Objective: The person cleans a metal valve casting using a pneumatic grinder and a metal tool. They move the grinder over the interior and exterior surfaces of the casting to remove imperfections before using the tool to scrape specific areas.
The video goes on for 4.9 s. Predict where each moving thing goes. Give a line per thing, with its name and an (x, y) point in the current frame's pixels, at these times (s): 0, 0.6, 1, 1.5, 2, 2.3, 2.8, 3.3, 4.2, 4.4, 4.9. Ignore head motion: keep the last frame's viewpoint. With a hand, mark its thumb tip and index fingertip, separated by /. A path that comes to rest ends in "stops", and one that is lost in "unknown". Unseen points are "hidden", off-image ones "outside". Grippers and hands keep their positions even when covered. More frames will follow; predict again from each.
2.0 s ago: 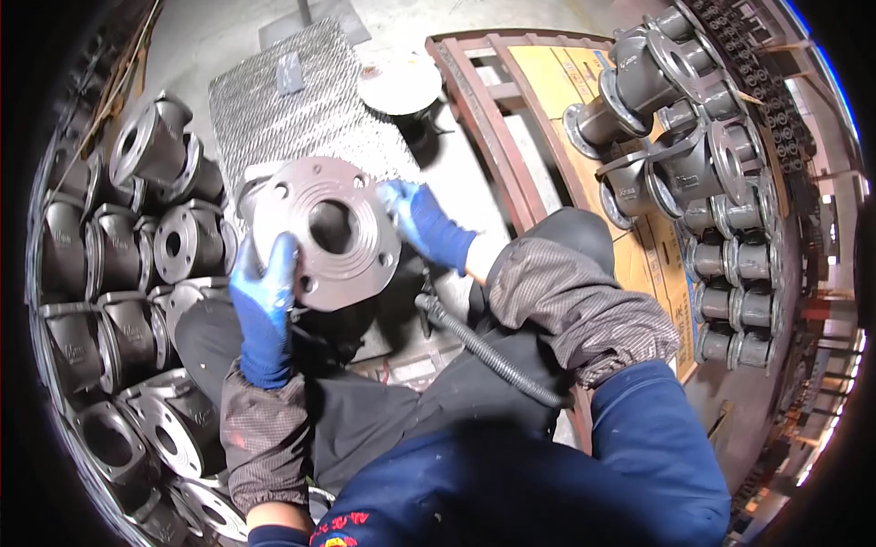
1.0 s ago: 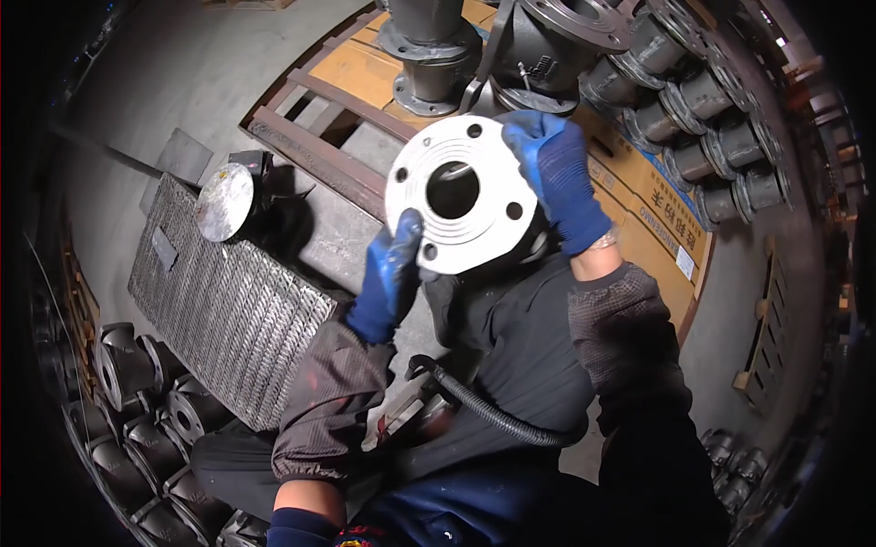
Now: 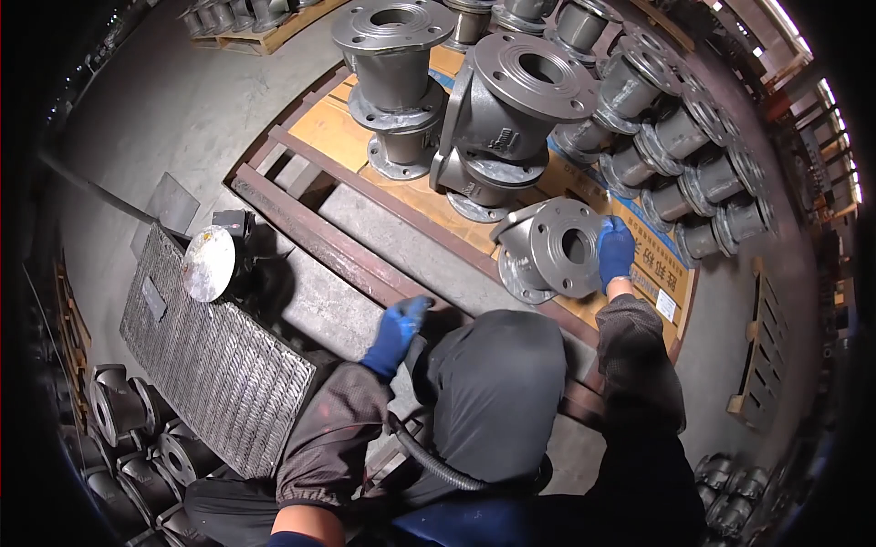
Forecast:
pneumatic grinder with hose: (394, 421) (394, 421) (394, 421) (394, 421) (366, 444) (362, 467) (346, 447) (448, 468) (602, 248) (675, 138) (654, 133)
thin metal scraper tool: hidden hidden hidden (624, 212) (597, 189) (560, 189) (477, 339) (470, 399) (634, 230) (630, 201) (618, 144)
left hand: (424, 302)/(429, 303) (311, 396)/(324, 399) (386, 431)/(385, 437) (359, 403)/(368, 406) (366, 398)/(374, 399) (360, 404)/(370, 402) (407, 449)/(406, 428) (415, 428)/(439, 387) (386, 378)/(430, 358) (400, 376)/(440, 354) (403, 382)/(440, 360)
right hand: (607, 221)/(608, 217) (604, 232)/(602, 237) (611, 222)/(614, 213) (614, 236)/(615, 234) (595, 204)/(592, 208) (570, 200)/(570, 186) (458, 360)/(403, 341) (446, 436)/(416, 408) (605, 270)/(589, 245) (671, 142)/(657, 129) (620, 128)/(616, 129)

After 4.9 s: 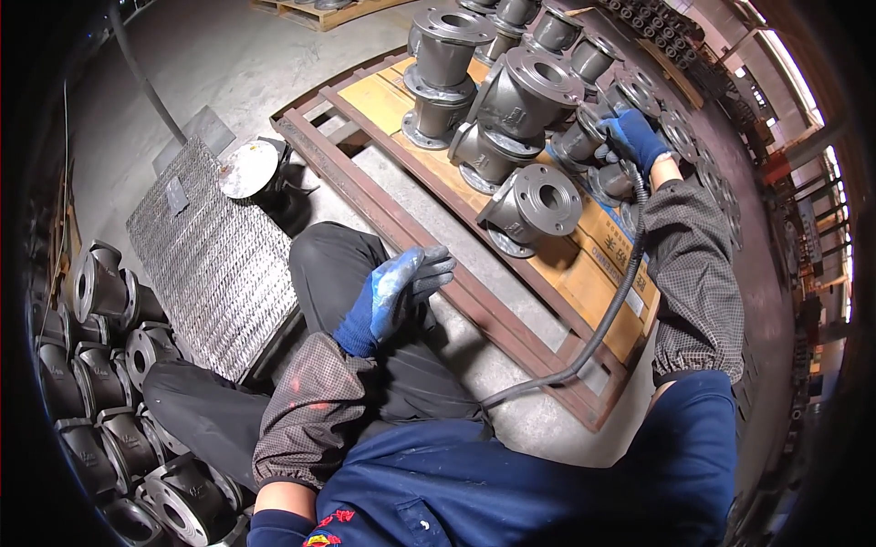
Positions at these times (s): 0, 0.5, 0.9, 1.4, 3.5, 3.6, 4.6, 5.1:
grey flanged valve casting marked 65mm: (101, 284) (101, 284) (101, 284) (101, 284) (162, 317) (166, 318) (187, 331) (189, 331)
pneumatic grinder with hose: (623, 130) (588, 133) (587, 135) (420, 214) (332, 380) stops
thin metal scraper tool: (591, 127) (589, 107) (593, 108) hidden hidden hidden (219, 196) (227, 200)
right hand: (596, 122)/(594, 125) (577, 128)/(581, 130) (583, 129)/(581, 130) (433, 223)/(409, 242) (196, 277)/(208, 282) (196, 271)/(208, 279) (206, 210)/(222, 231) (250, 258)/(226, 257)

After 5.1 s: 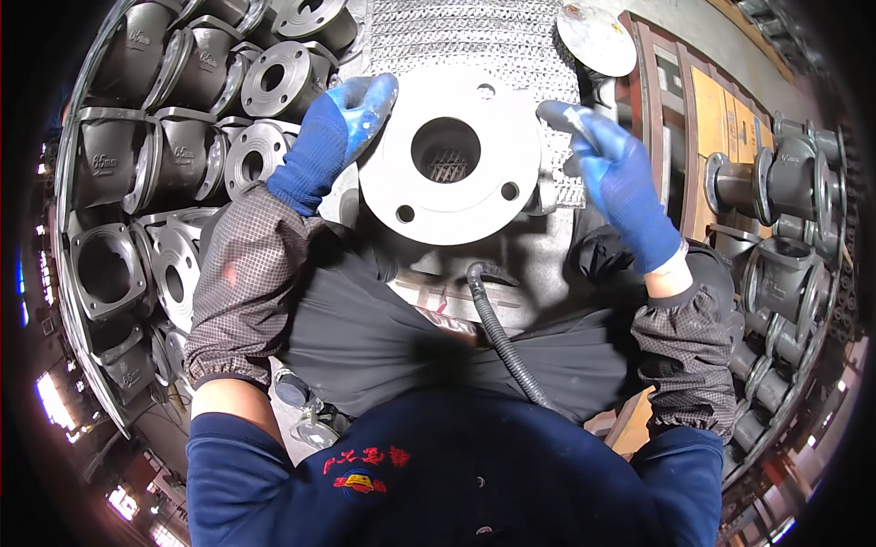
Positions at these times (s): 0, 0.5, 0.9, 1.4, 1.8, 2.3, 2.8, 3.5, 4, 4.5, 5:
grey flanged valve casting marked 65mm: (449, 156) (452, 157) (454, 158) (454, 158) (454, 158) (454, 158) (454, 158) (454, 158) (454, 158) (454, 158) (493, 157)
pneumatic grinder with hose: (476, 276) (476, 276) (469, 280) (619, 200) (609, 182) (568, 177) (566, 207) (551, 210) (553, 209) (620, 132) (596, 135)
thin metal scraper tool: (637, 96) (639, 110) (640, 121) (690, 151) (646, 181) (572, 201) (615, 224) hidden hidden (664, 120) (623, 106)
left hand: (392, 85)/(386, 92) (379, 97)/(383, 102) (481, 259)/(476, 279) (636, 264)/(626, 212) (566, 158)/(572, 141) (591, 190)/(595, 164) (586, 190)/(593, 204) (571, 208)/(576, 206) (575, 212)/(577, 203) (346, 61)/(364, 52) (467, 107)/(458, 109)
right hand: (578, 153)/(552, 117) (604, 175)/(574, 141) (619, 134)/(602, 125) (671, 159)/(655, 150) (606, 213)/(590, 201) (566, 216)/(577, 210) (580, 238)/(555, 239) (580, 231)/(540, 246) (578, 234)/(548, 241) (633, 142)/(598, 126) (585, 124)/(560, 123)

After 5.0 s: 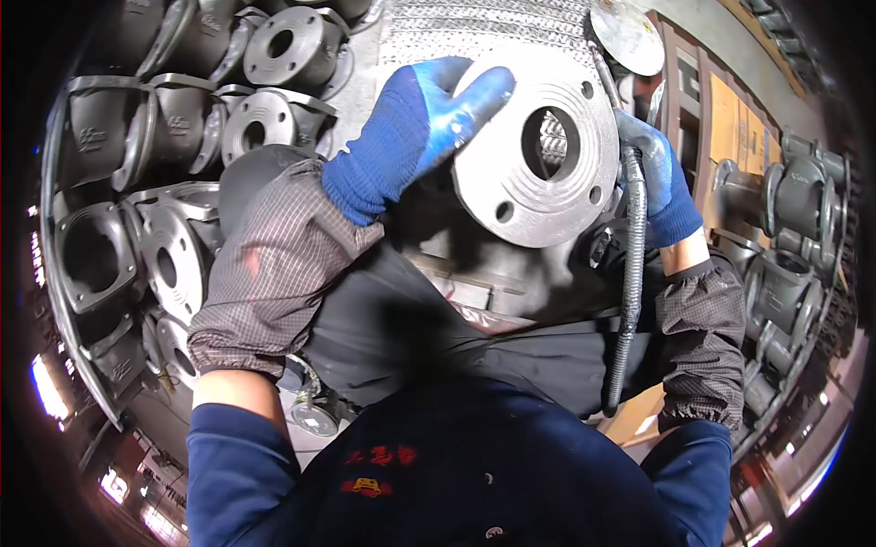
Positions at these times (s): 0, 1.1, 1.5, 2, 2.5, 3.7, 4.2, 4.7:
grey flanged valve casting marked 65mm: (537, 148) (506, 183) (499, 185) (482, 135) (527, 153) (591, 120) (593, 105) (576, 130)
pneumatic grinder with hose: (623, 130) (624, 141) (610, 134) (648, 138) (694, 153) (548, 66) (537, 54) (548, 66)
thin metal scraper tool: (656, 107) (669, 137) (655, 120) (686, 126) (733, 152) (649, 97) (646, 93) (673, 67)
left hand: (508, 90)/(489, 90) (497, 194)/(477, 168) (494, 174)/(475, 127) (629, 156)/(611, 108) (623, 123)/(629, 103) (601, 79)/(607, 85) (592, 67)/(599, 72) (580, 63)/(586, 81)
right hand: (616, 119)/(588, 114) (616, 161)/(601, 129) (604, 146)/(587, 118) (636, 144)/(631, 118) (704, 145)/(678, 123) (660, 117)/(652, 104) (655, 114)/(647, 97) (698, 106)/(682, 90)

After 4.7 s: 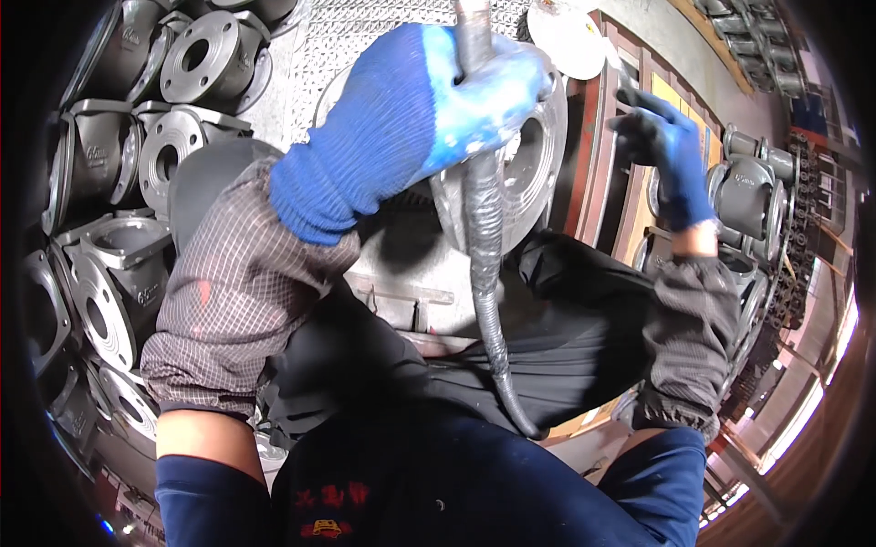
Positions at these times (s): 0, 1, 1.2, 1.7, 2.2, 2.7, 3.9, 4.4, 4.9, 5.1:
grey flanged valve casting marked 65mm: (504, 164) (378, 110) (369, 109) (350, 119) (360, 119) (494, 200) (441, 214) (324, 215) (317, 178) (303, 145)
pneumatic grinder with hose: (476, 82) (540, 107) (533, 105) (520, 112) (535, 116) (488, 115) (557, 165) (447, 178) (454, 116) (431, 105)
thin metal scraper tool: (621, 75) (739, 255) (757, 235) (738, 169) (749, 203) (726, 178) (584, 120) (499, 128) (497, 72) (470, 44)
left hand: (516, 80)/(520, 98) (566, 103)/(523, 106) (561, 101)/(521, 105) (570, 116)/(549, 124) (575, 125)/(541, 128) (508, 130)/(506, 120) (411, 201)/(444, 140) (202, 103)/(249, 107) (207, 70)/(206, 70) (362, 192)/(272, 89)
right hand: (646, 118)/(629, 99) (607, 221)/(592, 201) (614, 196)/(591, 179) (611, 176)/(594, 169) (610, 189)/(595, 184) (682, 197)/(663, 173) (569, 151)/(533, 133) (429, 177)/(412, 179) (435, 118)/(418, 117) (413, 90)/(400, 98)

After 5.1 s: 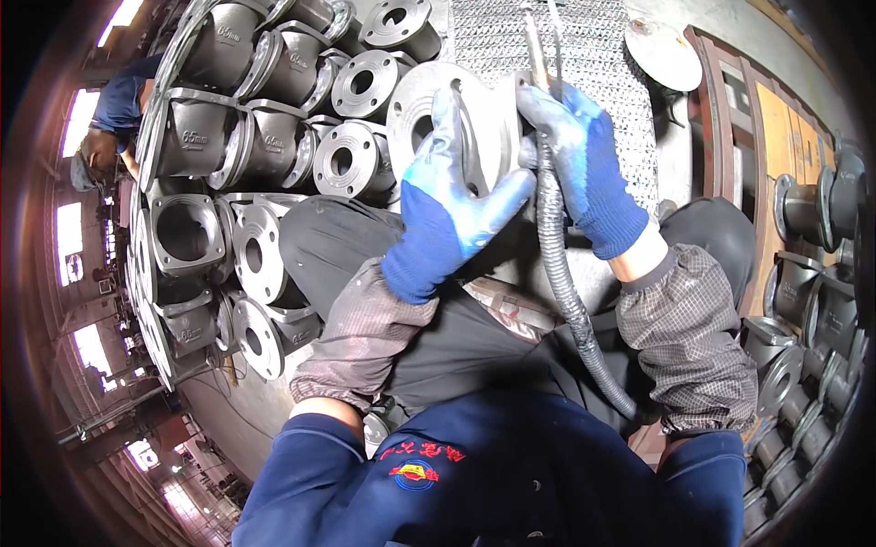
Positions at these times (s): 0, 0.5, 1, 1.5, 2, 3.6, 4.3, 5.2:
grey flanged valve casting marked 65mm: (458, 130) (480, 118) (455, 111) (472, 140) (495, 153) (500, 128) (482, 159) (508, 150)
pneumatic grinder with hose: (542, 103) (632, 104) (557, 138) (568, 122) (600, 142) (600, 125) (587, 149) (659, 157)
thin metal scraper tool: (557, 57) (656, 61) (546, 73) (583, 86) (620, 127) (621, 107) (603, 118) (678, 115)
left hand: (501, 167)/(434, 95) (433, 133)/(437, 104) (384, 121)/(361, 92) (382, 139)/(397, 122) (399, 137)/(419, 130) (414, 104)/(437, 96) (408, 152)/(407, 123) (484, 167)/(441, 107)
right hand: (527, 91)/(522, 100) (622, 80)/(614, 78) (526, 104)/(513, 97) (565, 101)/(556, 119) (599, 139)/(586, 146) (599, 110)/(587, 120) (579, 128)/(562, 133) (650, 135)/(646, 119)

